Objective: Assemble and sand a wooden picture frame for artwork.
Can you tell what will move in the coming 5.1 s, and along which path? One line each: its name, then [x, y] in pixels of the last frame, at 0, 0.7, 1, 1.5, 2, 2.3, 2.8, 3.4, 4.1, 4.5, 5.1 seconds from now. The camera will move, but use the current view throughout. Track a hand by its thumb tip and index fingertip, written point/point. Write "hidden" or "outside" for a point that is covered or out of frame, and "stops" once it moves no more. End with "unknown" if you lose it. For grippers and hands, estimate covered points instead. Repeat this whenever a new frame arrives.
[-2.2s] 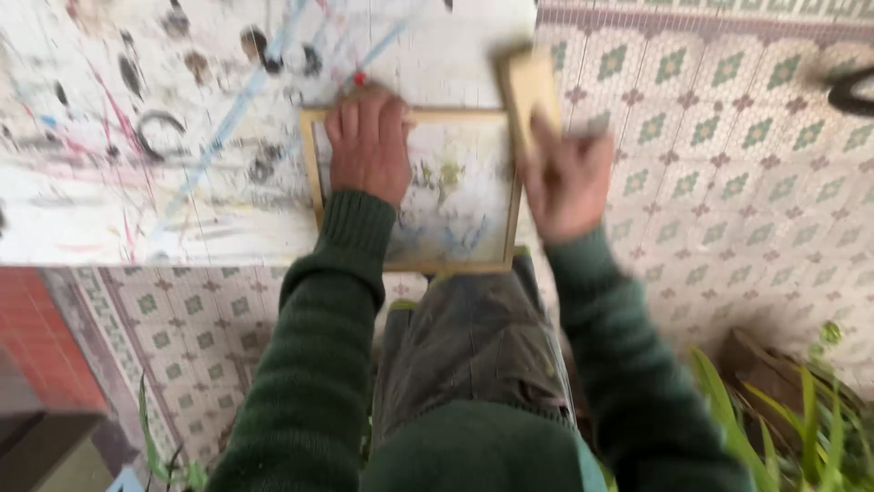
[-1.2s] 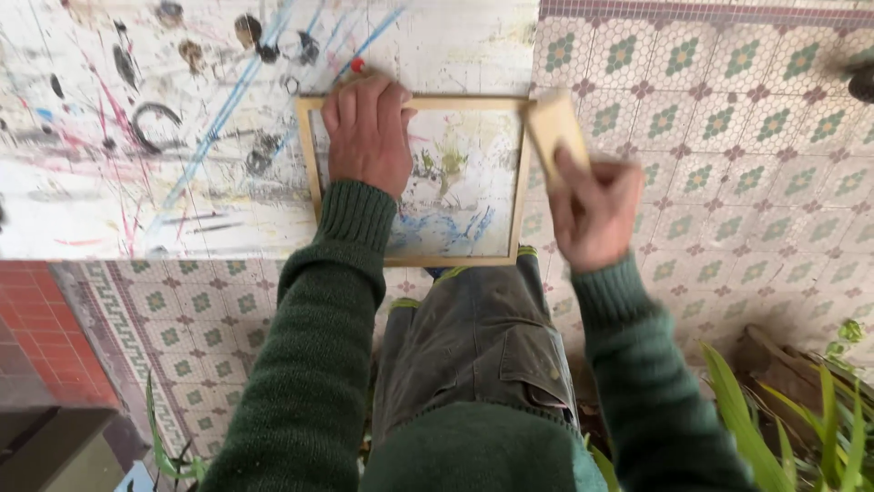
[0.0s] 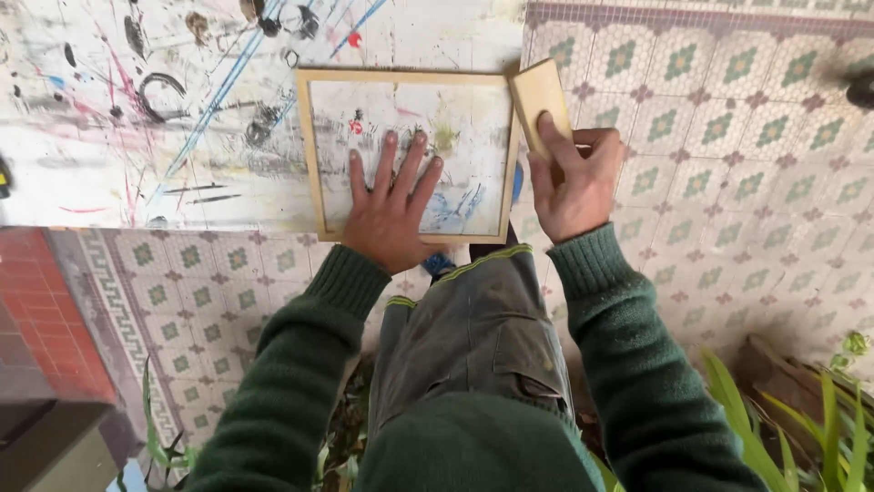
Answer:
light wooden picture frame: [410, 157] [411, 144] [413, 143] [409, 139] [413, 141] [416, 137] [410, 143] [411, 147] [410, 148] [408, 143] [405, 138]
wooden sanding block: [546, 126] [529, 159] [526, 223] [526, 138] [534, 126] [532, 146] [551, 102] [521, 232] [532, 82] [524, 139] [524, 161]
left hand: [457, 245]/[440, 161] [445, 245]/[437, 140] [447, 249]/[438, 140] [446, 248]/[436, 138] [446, 247]/[438, 140] [449, 246]/[440, 137] [448, 244]/[439, 137] [448, 245]/[438, 141] [448, 248]/[439, 145] [446, 250]/[437, 145] [443, 241]/[429, 139]
right hand: [536, 152]/[546, 113] [524, 200]/[531, 172] [519, 230]/[527, 210] [519, 177]/[530, 148] [523, 165]/[532, 134] [525, 177]/[531, 153] [538, 145]/[551, 112] [516, 238]/[523, 215] [529, 126]/[544, 89] [532, 164]/[538, 130] [537, 175]/[530, 147]

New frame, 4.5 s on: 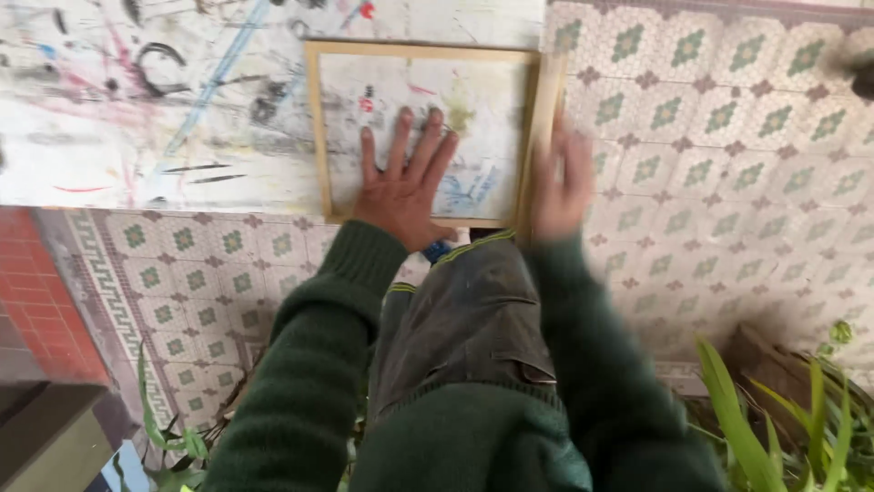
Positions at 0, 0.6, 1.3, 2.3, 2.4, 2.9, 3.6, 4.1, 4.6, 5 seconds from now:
light wooden picture frame: [423, 135] [420, 130] [419, 139] [409, 128] [406, 131] [408, 126] [407, 120] [461, 121] [439, 104] [449, 103]
wooden sanding block: [544, 134] [540, 156] [554, 56] [514, 216] [523, 136] [535, 67] [560, 342] [550, 325] [548, 286] [536, 230]
left hand: [459, 246]/[454, 139] [456, 236]/[445, 132] [451, 240]/[445, 138] [442, 234]/[435, 125] [442, 235]/[434, 129] [440, 232]/[433, 122] [306, 172]/[317, 160] [464, 238]/[460, 233] [463, 215]/[457, 212] [476, 228]/[482, 108]
right hand: [551, 160]/[559, 125] [554, 171]/[546, 142] [562, 83]/[564, 52] [511, 217]/[525, 193] [515, 164]/[529, 132] [526, 119]/[537, 86] [543, 356]/[567, 335] [537, 336]/[557, 313] [545, 296]/[559, 270] [549, 220]/[554, 188]

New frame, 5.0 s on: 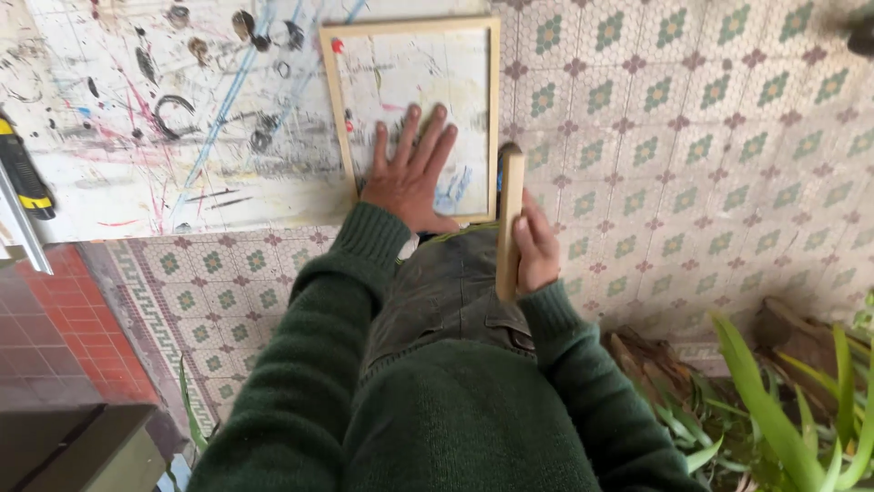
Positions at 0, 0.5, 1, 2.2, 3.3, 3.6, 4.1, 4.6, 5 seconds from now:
light wooden picture frame: [417, 123] [418, 125] [425, 140] [416, 128] [416, 115] [418, 129] [413, 120] stops
wooden sanding block: [509, 227] [499, 213] [506, 189] [501, 159] [508, 207] [510, 90] [498, 118] [499, 161] [510, 84]
right hand: [520, 217]/[522, 188] [510, 190]/[510, 159] [511, 156]/[507, 127] [499, 166]/[506, 134] [498, 207]/[504, 177] [500, 120]/[507, 87] [495, 162]/[498, 130] [494, 192]/[496, 164] [501, 130]/[510, 98]

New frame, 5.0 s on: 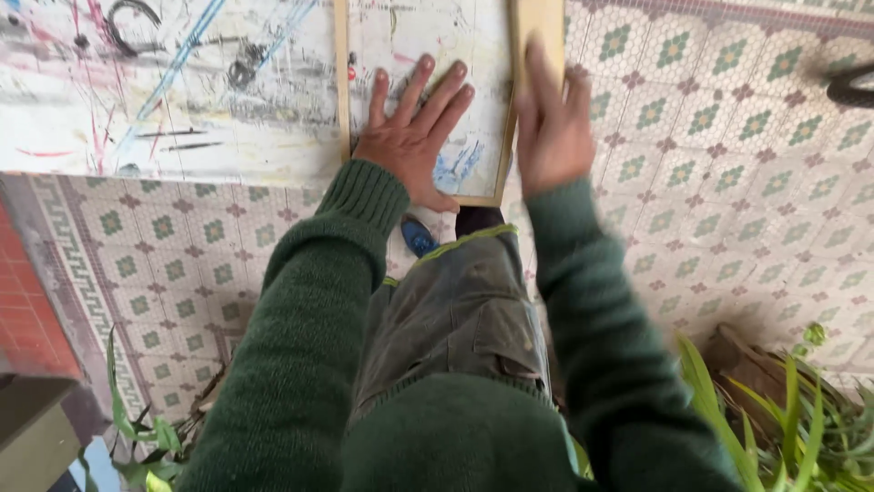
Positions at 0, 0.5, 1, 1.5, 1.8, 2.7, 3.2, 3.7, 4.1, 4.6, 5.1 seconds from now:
wooden sanding block: [539, 57] [534, 92] [525, 136] [520, 159] [543, 8] [549, 40] [542, 34] [551, 19] [549, 45] [541, 43] [543, 19]
right hand: [523, 109]/[538, 73] [515, 147]/[527, 113] [513, 168]/[524, 129] [511, 173]/[522, 138] [531, 60]/[541, 18] [535, 88]/[546, 41] [533, 77]/[544, 29] [548, 61]/[550, 23] [551, 88]/[553, 53] [541, 79]/[544, 44] [539, 83]/[550, 45]

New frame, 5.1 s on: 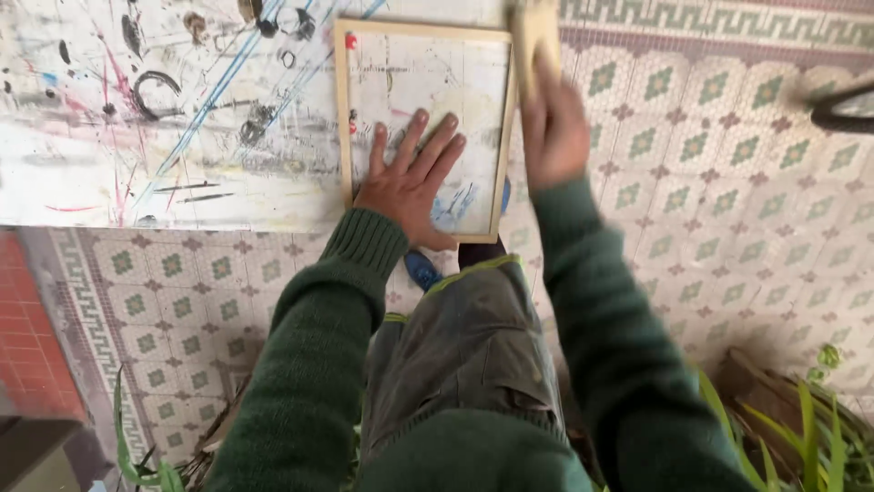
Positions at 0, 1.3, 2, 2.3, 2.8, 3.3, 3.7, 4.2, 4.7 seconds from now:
wooden sanding block: [538, 66] [505, 234] [531, 71] [521, 200] [521, 211] [520, 219] [508, 229] [514, 226] [519, 187]
right hand: [536, 123]/[545, 88] [528, 201]/[526, 158] [541, 68]/[550, 21] [511, 200]/[528, 170] [512, 213]/[520, 179] [514, 213]/[528, 181] [529, 202]/[528, 163] [534, 197]/[530, 153] [524, 190]/[537, 161]

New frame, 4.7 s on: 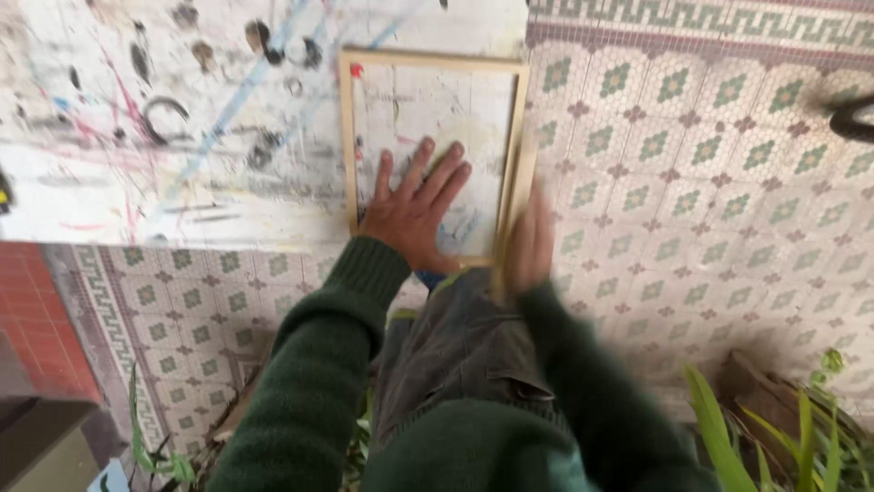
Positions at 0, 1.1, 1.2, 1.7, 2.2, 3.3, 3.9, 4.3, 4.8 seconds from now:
wooden sanding block: [515, 216] [540, 104] [543, 111] [542, 85] [543, 95] [514, 245] [524, 245] [523, 255] [518, 263]
right hand: [520, 219]/[534, 190] [559, 113]/[543, 75] [555, 137]/[543, 102] [552, 124]/[548, 82] [550, 137]/[558, 92] [509, 237]/[519, 204] [514, 242]/[520, 213] [515, 252]/[521, 220] [515, 271]/[513, 242]

